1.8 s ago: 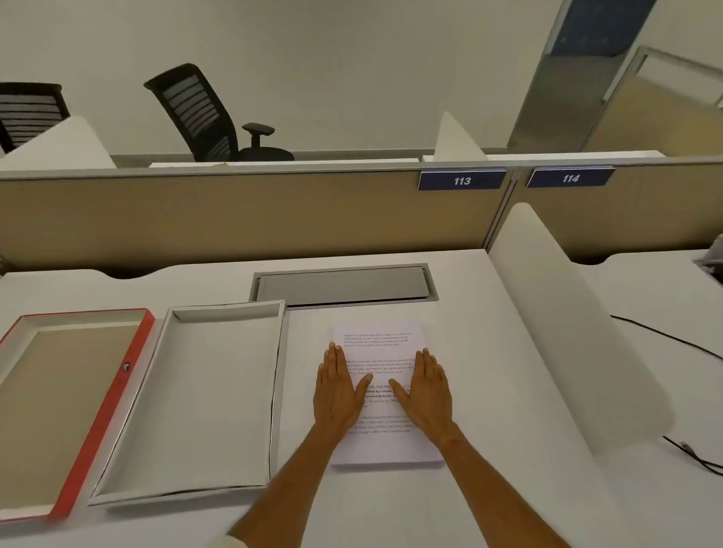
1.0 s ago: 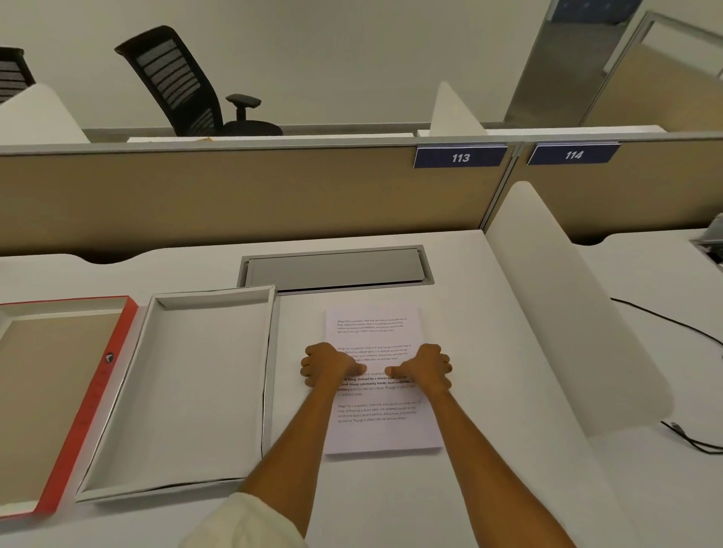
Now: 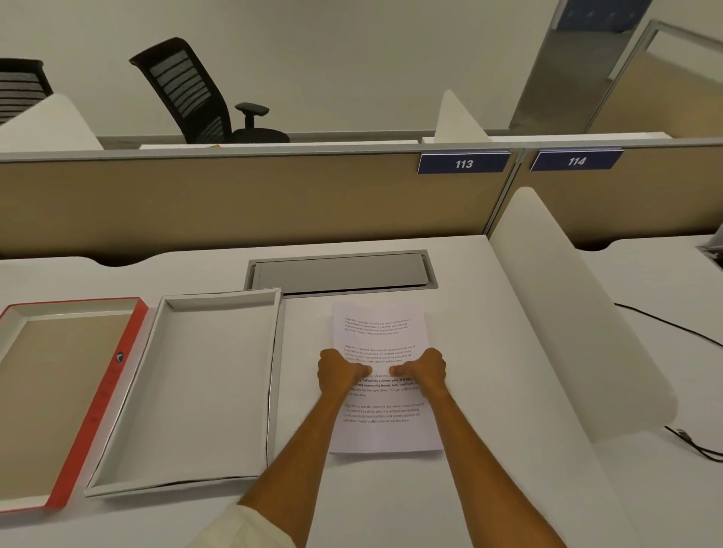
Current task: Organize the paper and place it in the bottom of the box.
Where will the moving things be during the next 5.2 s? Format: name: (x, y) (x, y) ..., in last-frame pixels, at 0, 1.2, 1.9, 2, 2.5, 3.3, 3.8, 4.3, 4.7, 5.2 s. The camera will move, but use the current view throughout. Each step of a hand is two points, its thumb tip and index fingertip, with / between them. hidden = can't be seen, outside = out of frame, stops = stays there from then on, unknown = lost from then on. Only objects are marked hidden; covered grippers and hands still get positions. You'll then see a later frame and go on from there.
stack of printed paper: (383, 376) (410, 336) (408, 338) (406, 338) (404, 338) (359, 351) (255, 364) (188, 376) (188, 377) (192, 382)
left hand: (372, 367)/(346, 361) (386, 343)/(361, 326) (382, 344)/(355, 325) (382, 344)/(352, 325) (378, 347)/(350, 323) (336, 330)/(312, 310) (240, 348)/(217, 329) (178, 362)/(159, 342) (166, 368)/(164, 351) (174, 371)/(169, 355)
right hand: (388, 373)/(412, 363) (420, 342)/(460, 329) (415, 345)/(457, 330) (412, 347)/(456, 329) (410, 347)/(452, 328) (375, 333)/(409, 323) (275, 345)/(309, 332) (212, 360)/(250, 343) (220, 370)/(231, 359) (230, 367)/(235, 363)

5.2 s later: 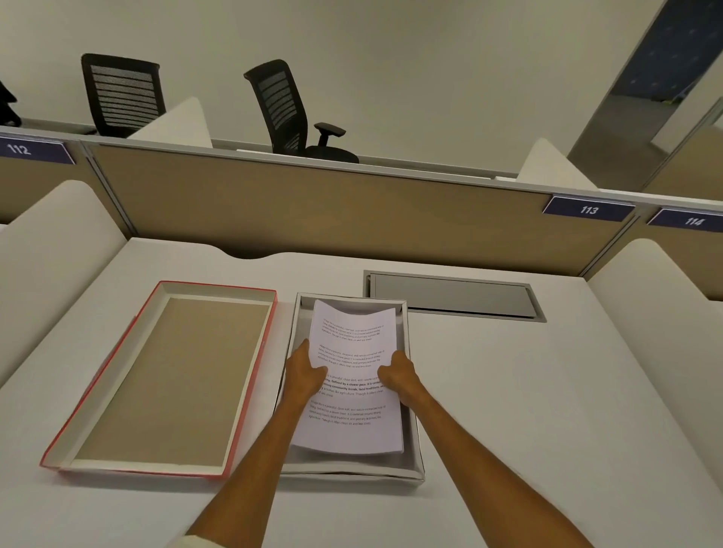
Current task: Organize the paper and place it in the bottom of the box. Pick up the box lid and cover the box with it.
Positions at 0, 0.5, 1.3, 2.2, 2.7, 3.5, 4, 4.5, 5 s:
left hand: (329, 365)/(321, 349) (324, 373)/(313, 358) (329, 380)/(303, 363) (356, 438)/(349, 434) (369, 437)/(362, 420) (361, 448)/(355, 428) (228, 378)/(220, 363) (95, 411)/(83, 400) (59, 395)/(63, 381)
right hand: (380, 369)/(381, 366) (378, 376)/(385, 366) (383, 382)/(393, 368) (372, 326)/(376, 312) (370, 309)/(361, 312) (370, 314)/(357, 313) (321, 316)/(319, 300) (242, 401)/(246, 387) (250, 400)/(246, 383)

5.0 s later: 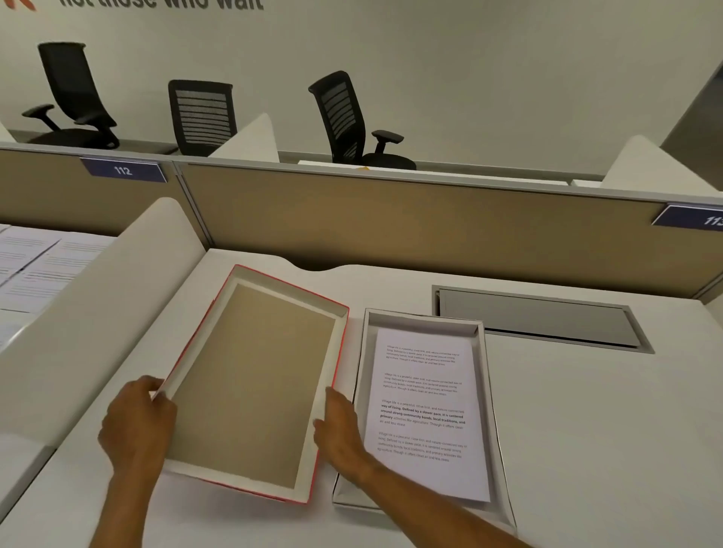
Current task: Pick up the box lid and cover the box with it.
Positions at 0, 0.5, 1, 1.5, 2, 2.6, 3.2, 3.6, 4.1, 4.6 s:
red box lid: (255, 382) (277, 382) (293, 360) (382, 380) (412, 390) (427, 409) stops
left hand: (155, 406)/(158, 392) (207, 385)/(203, 384) (251, 335)/(236, 332) (305, 374)/(319, 383) (331, 381)/(332, 368) (362, 390)/(354, 376) (361, 401)/(352, 383) (404, 393)/(381, 353) (404, 394)/(382, 360) (404, 394)/(383, 362)
right hand: (324, 423)/(319, 403) (217, 334)/(229, 335) (297, 323)/(296, 317) (455, 354)/(434, 347) (514, 371)/(482, 377) (507, 414)/(497, 425) (500, 416)/(492, 421) (457, 397)/(482, 366) (452, 402)/(479, 372) (452, 403)/(479, 373)

